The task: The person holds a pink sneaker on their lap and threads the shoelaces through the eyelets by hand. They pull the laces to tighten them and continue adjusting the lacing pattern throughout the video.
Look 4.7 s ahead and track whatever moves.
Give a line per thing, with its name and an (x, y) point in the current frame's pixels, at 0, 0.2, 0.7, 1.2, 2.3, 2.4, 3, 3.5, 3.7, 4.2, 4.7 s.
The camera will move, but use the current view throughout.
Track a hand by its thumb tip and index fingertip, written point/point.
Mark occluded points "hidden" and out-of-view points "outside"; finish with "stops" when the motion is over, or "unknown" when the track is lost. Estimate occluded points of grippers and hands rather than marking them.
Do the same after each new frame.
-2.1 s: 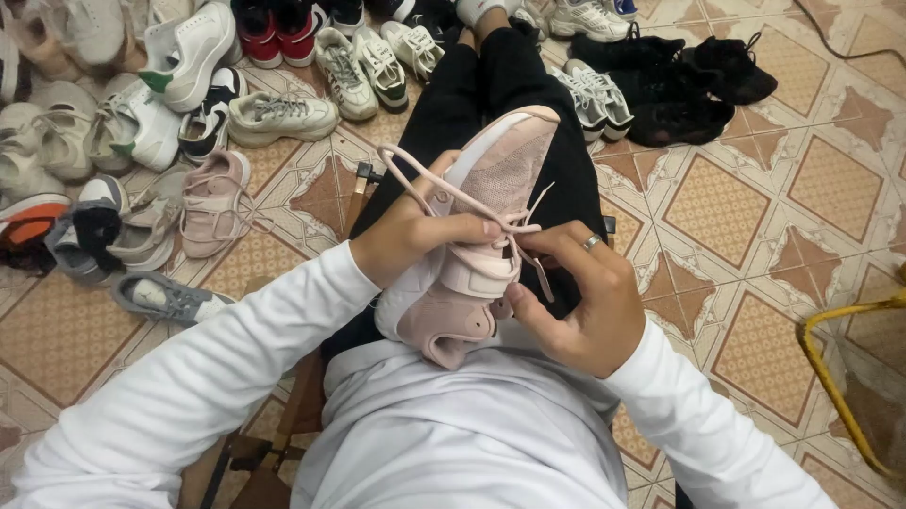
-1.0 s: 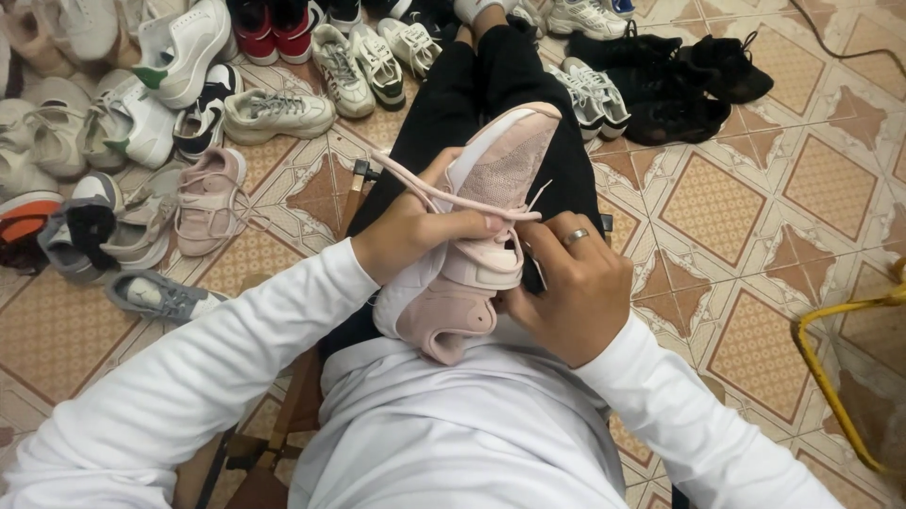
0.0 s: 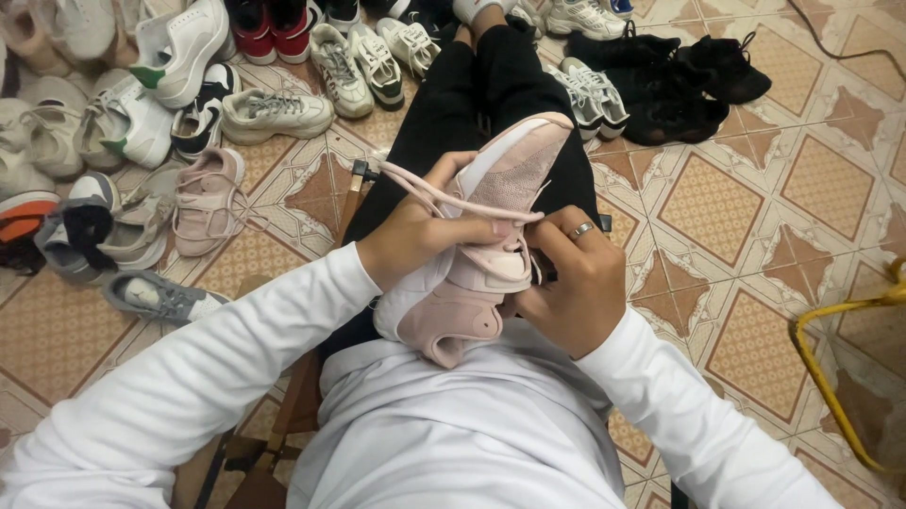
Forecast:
left hand: (504, 231)/(496, 162) (502, 231)/(499, 166) (504, 231)/(499, 172) (504, 226)/(497, 170) (501, 208)/(488, 162) (499, 205)/(485, 161) (509, 206)/(483, 157) (511, 212)/(479, 156) (512, 209)/(474, 155) (519, 214)/(478, 154) (499, 192)/(451, 151)
right hand: (502, 251)/(526, 255) (507, 246)/(530, 248) (528, 247)/(525, 249) (525, 245)/(521, 245) (495, 246)/(533, 236) (497, 248)/(531, 229) (503, 232)/(541, 215) (517, 249)/(528, 208) (498, 263)/(536, 211) (497, 276)/(533, 218) (495, 261)/(528, 207)

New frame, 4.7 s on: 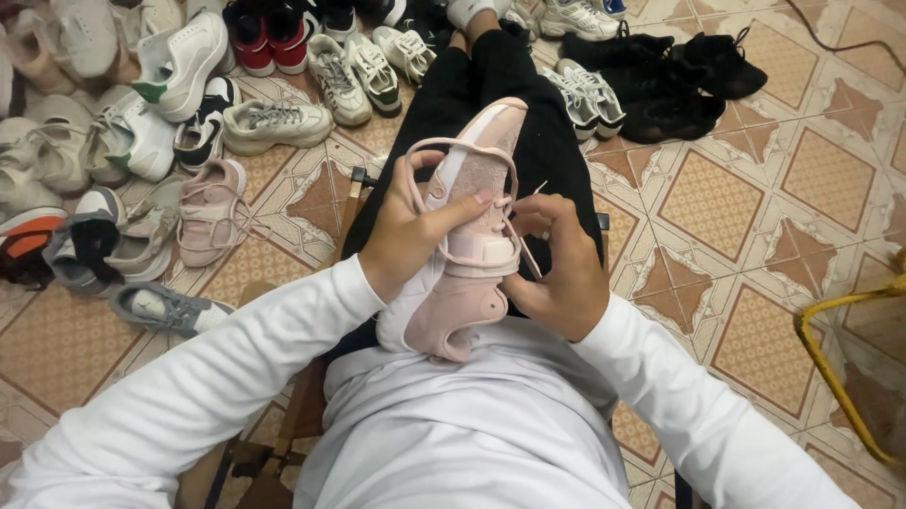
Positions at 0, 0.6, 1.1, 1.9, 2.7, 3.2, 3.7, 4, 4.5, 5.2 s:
pink sneaker with laces: (462, 238) (460, 235) (450, 227) stops
left hand: (490, 193)/(443, 155) (495, 191)/(447, 156) (481, 170)/(431, 163) (474, 170)/(412, 166) (477, 177)/(400, 157) (473, 177)/(395, 157) (475, 177)/(394, 155) (473, 177)/(396, 153) (467, 167)/(393, 153) (467, 169)/(398, 155)
right hand: (490, 262)/(520, 208) (489, 252)/(543, 218) (499, 249)/(507, 258) (482, 243)/(504, 242) (479, 235)/(505, 246) (486, 230)/(504, 243) (488, 229)/(499, 238) (489, 231)/(496, 239) (510, 247)/(500, 246) (522, 336)/(526, 341)

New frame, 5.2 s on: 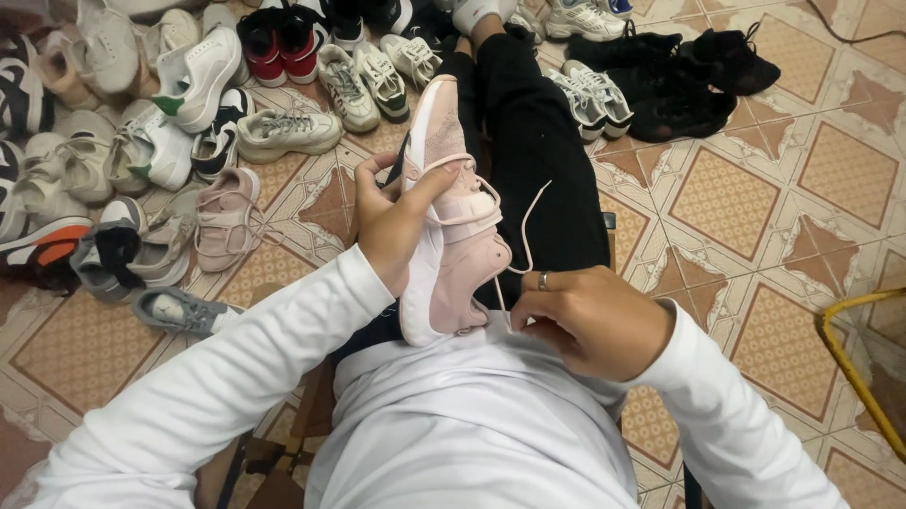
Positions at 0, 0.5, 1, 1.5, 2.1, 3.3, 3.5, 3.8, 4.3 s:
pink sneaker with laces: (450, 218) (461, 225) (485, 234) (484, 233) (487, 228) (491, 228) (496, 232) (507, 235) (520, 233)
left hand: (466, 164)/(401, 154) (482, 183)/(438, 151) (484, 206)/(478, 168) (438, 159)/(438, 150) (479, 194)/(480, 189) (441, 195)/(460, 188) (459, 188)/(480, 197) (493, 211)/(501, 199) (510, 225)/(504, 217)
right hand: (525, 329)/(529, 334) (536, 316)/(536, 310) (520, 220)/(522, 211) (533, 216)/(534, 216) (535, 214)/(545, 214) (609, 164)/(622, 151) (628, 162)/(635, 151) (647, 167)/(649, 151) (676, 165)/(667, 148)

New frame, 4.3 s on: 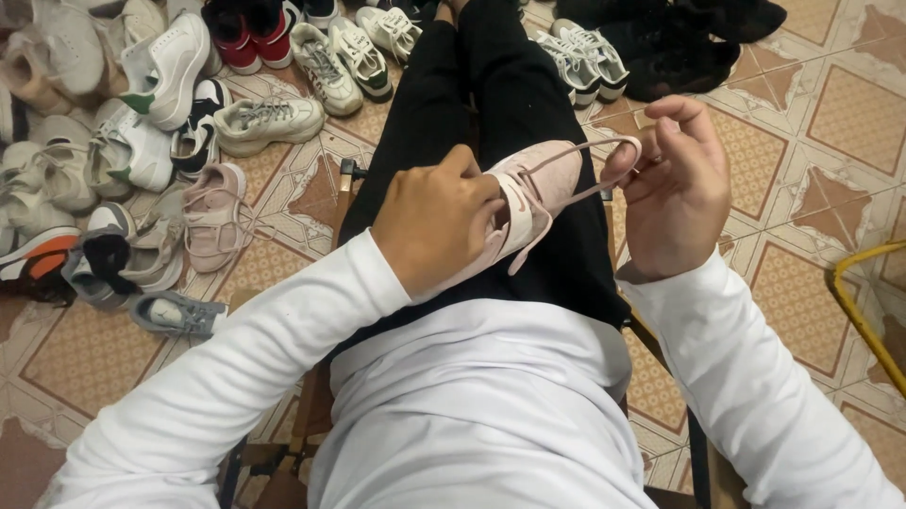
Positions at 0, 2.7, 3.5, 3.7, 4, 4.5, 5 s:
pink sneaker with laces: (503, 215) (359, 273) (374, 280) (375, 282) (374, 281) (381, 275) (407, 251)
left hand: (492, 207)/(486, 198) (99, 78)/(130, 98) (383, 243)/(393, 238) (384, 256)/(400, 249) (384, 254)/(400, 256) (385, 218)/(390, 221) (396, 206)/(393, 204)
right hand: (669, 127)/(659, 108) (448, 264)/(433, 246) (454, 274)/(454, 275) (458, 267)/(462, 270) (449, 257)/(448, 260) (441, 248)/(433, 235) (455, 253)/(441, 226)

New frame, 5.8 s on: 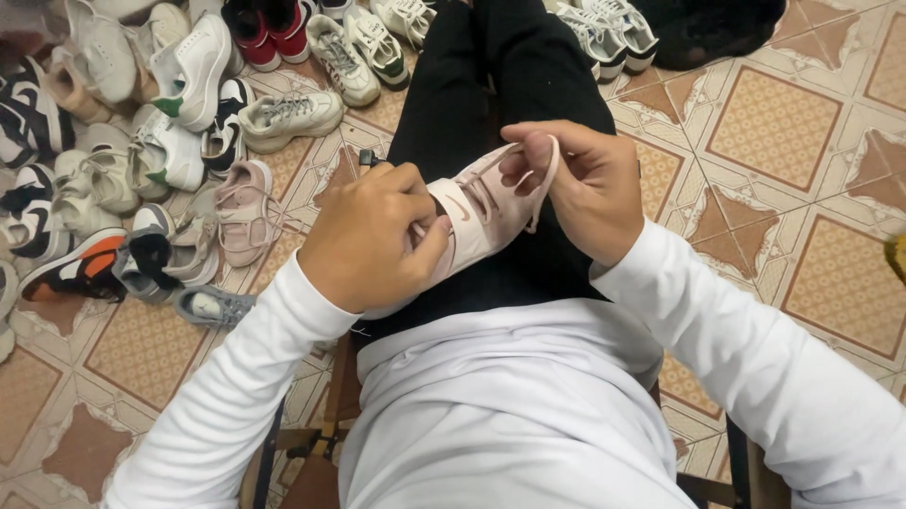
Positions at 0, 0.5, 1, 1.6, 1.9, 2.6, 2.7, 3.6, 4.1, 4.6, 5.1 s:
pink sneaker with laces: (450, 229) (441, 233) (443, 235) (446, 237) (448, 240) (470, 227) (471, 225) (469, 208) (501, 188) (499, 191) (491, 207)
left hand: (443, 224)/(426, 231) (432, 217)/(427, 220) (426, 219)/(435, 214) (434, 214)/(438, 204) (443, 229)/(445, 214) (465, 244)/(464, 221) (465, 242)/(463, 220) (468, 250)/(464, 170) (486, 271)/(482, 189) (453, 231)/(475, 182) (453, 256)/(456, 223)
right hand: (530, 143)/(508, 138) (656, 99)/(617, 107) (761, 61)/(719, 78) (536, 161)/(528, 173) (530, 169)/(522, 179) (479, 252)/(487, 201) (482, 251)/(486, 206) (490, 237)/(503, 201) (551, 224)/(549, 194) (544, 233)/(555, 209) (549, 261)/(524, 225)

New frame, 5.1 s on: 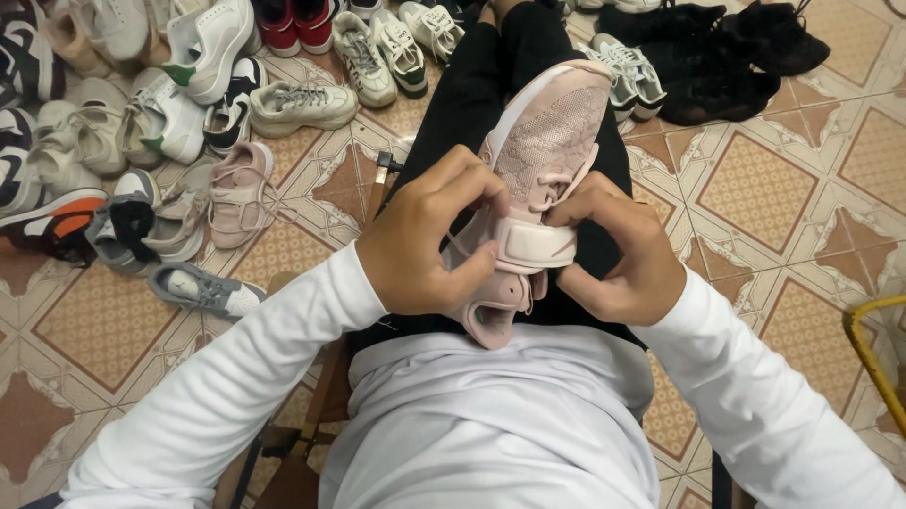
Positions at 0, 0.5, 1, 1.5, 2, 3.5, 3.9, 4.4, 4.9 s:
pink sneaker with laces: (528, 209) (525, 213) (525, 209) (526, 210) (527, 211) (536, 198) (528, 195) (515, 196) (510, 194)
left hand: (490, 249)/(501, 217) (492, 257)/(496, 223) (491, 250)/(494, 217) (490, 253)/(496, 222) (489, 253)/(496, 222) (512, 235)/(521, 184) (522, 240)/(518, 192) (506, 227)/(500, 182) (502, 219)/(493, 177)
right hand: (568, 269)/(552, 232) (541, 284)/(548, 249) (539, 276)/(547, 232) (534, 283)/(550, 247) (537, 280)/(554, 247) (558, 228)/(546, 153) (569, 229)/(550, 155) (554, 229)/(550, 167) (545, 220)/(553, 167)

